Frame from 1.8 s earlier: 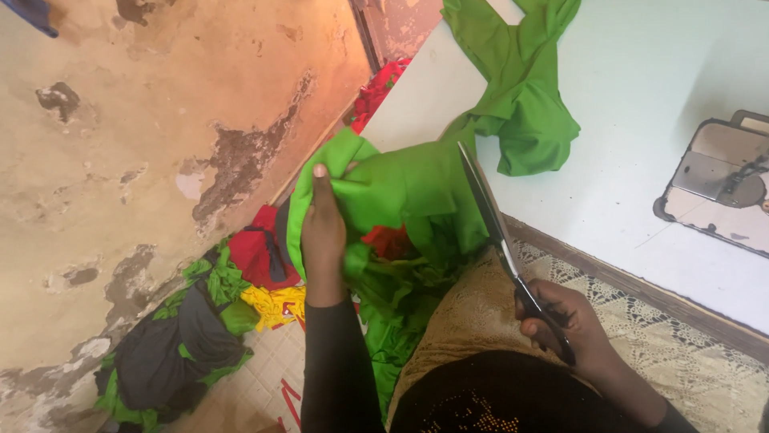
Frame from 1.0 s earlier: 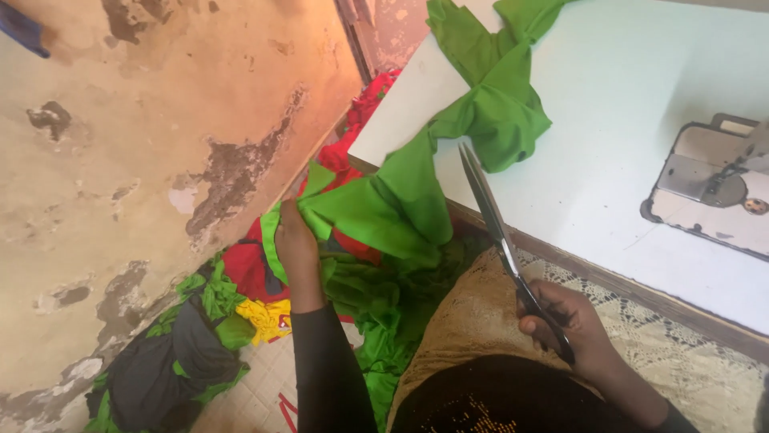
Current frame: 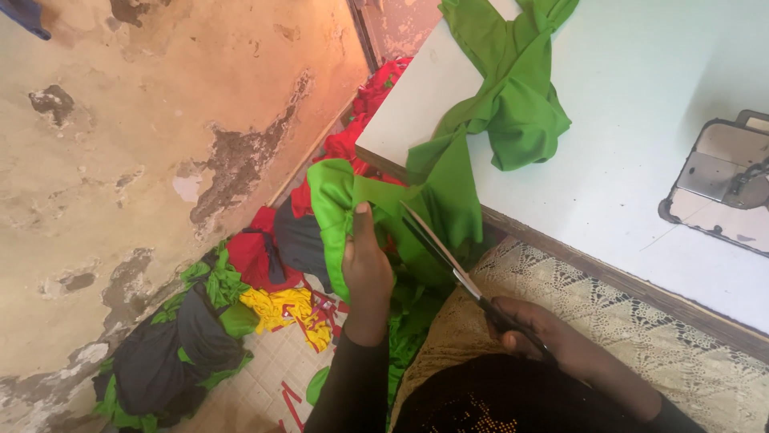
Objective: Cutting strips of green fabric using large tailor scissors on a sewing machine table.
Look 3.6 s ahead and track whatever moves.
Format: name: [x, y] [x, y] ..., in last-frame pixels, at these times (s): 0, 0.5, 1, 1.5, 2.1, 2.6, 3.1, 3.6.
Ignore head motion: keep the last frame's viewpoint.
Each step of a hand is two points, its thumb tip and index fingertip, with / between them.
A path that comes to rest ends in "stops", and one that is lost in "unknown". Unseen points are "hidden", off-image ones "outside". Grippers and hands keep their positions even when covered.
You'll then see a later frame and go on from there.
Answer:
large black-handled tailor scissors: [471, 286] [474, 273] [462, 269] [521, 241] [524, 247] [517, 245] [518, 236] [529, 211]
long strip of green fabric: [445, 168] [452, 167] [441, 148] [435, 144] [434, 141] [430, 133] [436, 154] [464, 187]
left hand: [362, 209]/[365, 216] [448, 246]/[450, 249] [357, 174]/[362, 149] [404, 197]/[413, 200] [351, 177]/[359, 191] [389, 192]/[384, 181] [377, 219]/[375, 214] [384, 253]/[374, 247]
right hand: [501, 338]/[501, 340] [489, 338]/[513, 335] [481, 328]/[519, 323] [524, 293]/[530, 301] [524, 293]/[539, 305] [519, 294]/[532, 307] [522, 292]/[526, 295] [506, 287]/[511, 282]

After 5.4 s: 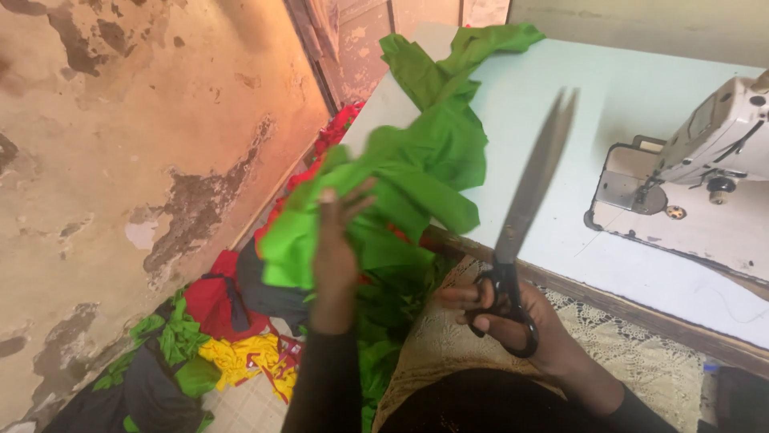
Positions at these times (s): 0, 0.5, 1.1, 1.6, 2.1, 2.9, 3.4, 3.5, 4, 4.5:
large black-handled tailor scissors: [511, 241] [449, 308] [429, 318] [433, 321] [435, 311] [432, 310] [443, 305] [440, 307] [442, 296] [447, 298]
long strip of green fabric: [402, 168] [339, 211] [392, 193] [391, 189] [396, 185] [387, 169] [393, 168] stops
left hand: [324, 201]/[362, 199] [180, 288]/[191, 259] [308, 251]/[323, 251] [342, 268]/[355, 225] [332, 250]/[376, 203] [342, 245]/[361, 197] [352, 249]/[365, 191] [344, 246]/[351, 198] [352, 236]/[392, 215] [372, 239]/[399, 217]
right hand: [474, 323]/[485, 307] [451, 364]/[460, 352] [460, 385]/[468, 367] [469, 380]/[470, 371] [472, 378]/[473, 365] [458, 366]/[466, 362] [450, 349]/[481, 345] [451, 350]/[480, 346] [463, 357]/[477, 345] [457, 352]/[480, 343]

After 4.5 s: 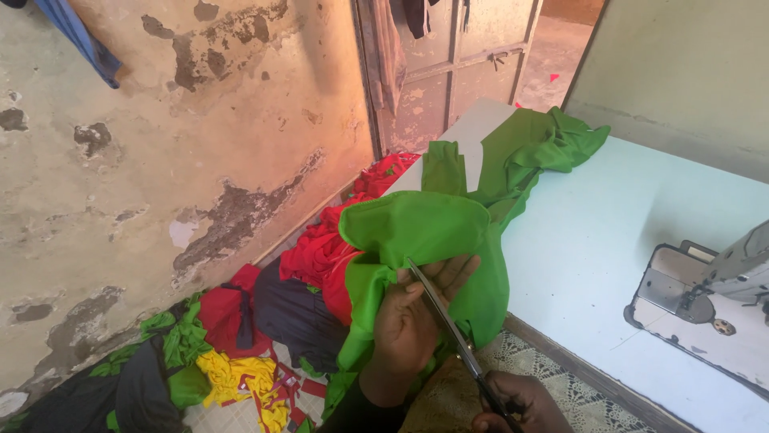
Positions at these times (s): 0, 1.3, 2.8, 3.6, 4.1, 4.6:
large black-handled tailor scissors: [469, 358] [448, 364] [479, 367] [486, 369] [482, 370] [487, 362]
long strip of green fabric: [454, 223] [449, 231] [469, 237] [470, 235] [479, 237] [487, 250]
left hand: [417, 282]/[447, 267] [383, 243]/[400, 235] [389, 253]/[465, 249] [408, 267]/[456, 244] [411, 270]/[458, 244] [452, 297]/[458, 301]
right hand: [470, 419]/[496, 415] [477, 423]/[494, 409] outside/[504, 428] outside [485, 430]/outside [495, 431]/[506, 425]

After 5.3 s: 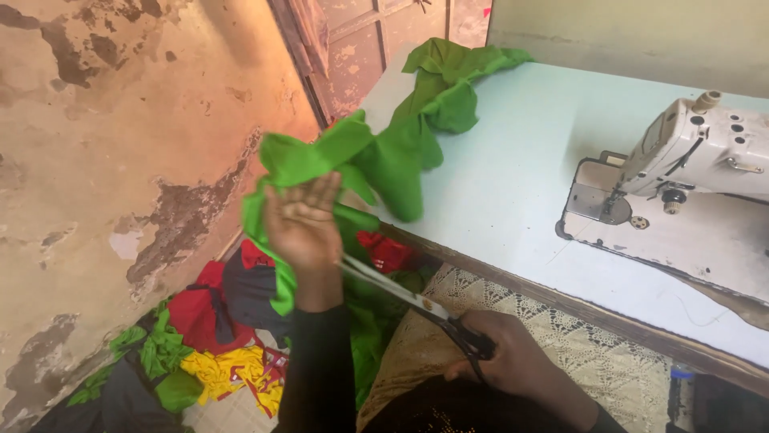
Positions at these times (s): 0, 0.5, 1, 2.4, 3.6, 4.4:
large black-handled tailor scissors: [427, 307] [434, 327] [429, 309] [438, 305] [415, 313] [426, 316]
long strip of green fabric: [382, 162] [362, 200] [397, 194] [412, 179] [397, 191] [375, 200]
left hand: [268, 195]/[298, 200] [269, 226]/[301, 228] [323, 229]/[383, 226] [342, 231]/[402, 216] [332, 210]/[356, 229] [229, 239]/[268, 219]
right hand: [445, 377]/[470, 347] [453, 395]/[463, 370] [440, 374]/[461, 361] [468, 365]/[464, 359] [435, 383]/[463, 354] [451, 373]/[465, 369]

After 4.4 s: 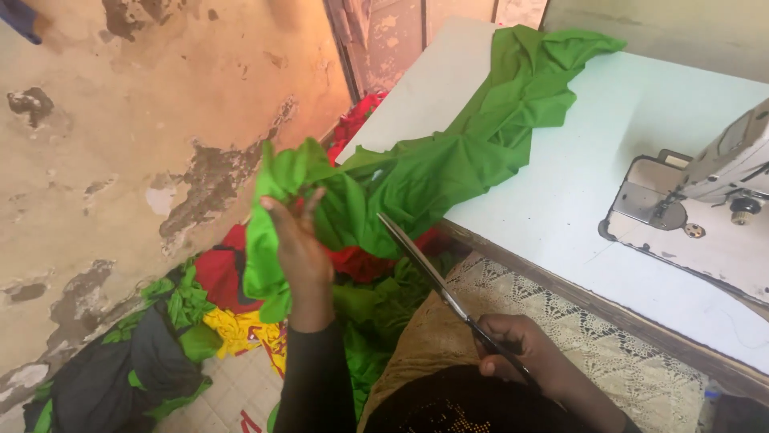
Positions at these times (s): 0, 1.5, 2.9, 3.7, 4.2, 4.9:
large black-handled tailor scissors: [454, 304] [465, 290] [470, 285] [437, 296] [454, 316] [460, 303]
long strip of green fabric: [415, 180] [456, 167] [466, 175] [437, 176] [386, 190] [450, 173]
left hand: [267, 205]/[304, 189] [387, 199]/[428, 190] [434, 229]/[440, 216] [347, 182]/[361, 178] [235, 231]/[248, 256] [397, 222]/[433, 183]
right hand: [475, 364]/[489, 362] [480, 353]/[485, 348] [471, 347]/[488, 340] [451, 363]/[487, 340] [473, 390]/[480, 360] [464, 365]/[488, 353]

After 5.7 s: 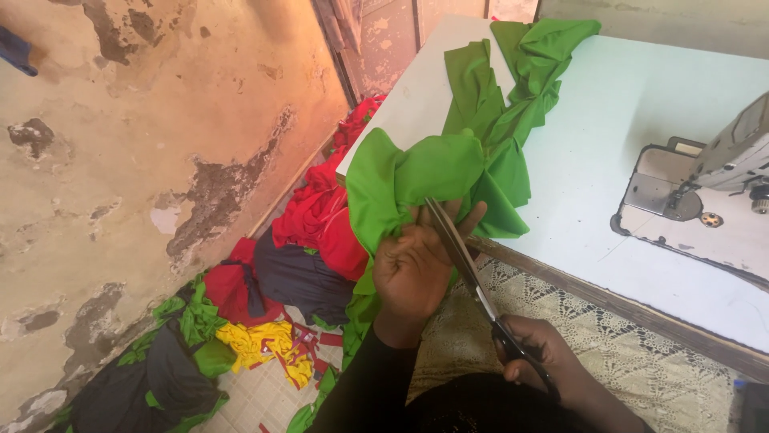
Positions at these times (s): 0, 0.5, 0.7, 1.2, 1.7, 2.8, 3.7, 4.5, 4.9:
large black-handled tailor scissors: [484, 303] [481, 298] [478, 299] [485, 297] [461, 299] [479, 305] [473, 301] [503, 280] [513, 278]
long strip of green fabric: [454, 171] [456, 171] [456, 168] [477, 180] [472, 171] [444, 201] [489, 199] [471, 201] [456, 208]
left hand: [399, 232]/[424, 219] [402, 226]/[439, 201] [394, 221]/[435, 190] [495, 245]/[506, 229] [414, 195]/[434, 170] [296, 207]/[331, 236] [376, 205]/[448, 175] [418, 222]/[416, 239] [329, 198]/[337, 214]
right hand: [509, 369]/[506, 365] [486, 355]/[515, 357] [494, 357]/[510, 359] [491, 363]/[510, 351] [472, 367]/[512, 349] [487, 368]/[509, 352] [481, 362]/[512, 349] [499, 333]/[523, 342] [507, 332]/[529, 343]

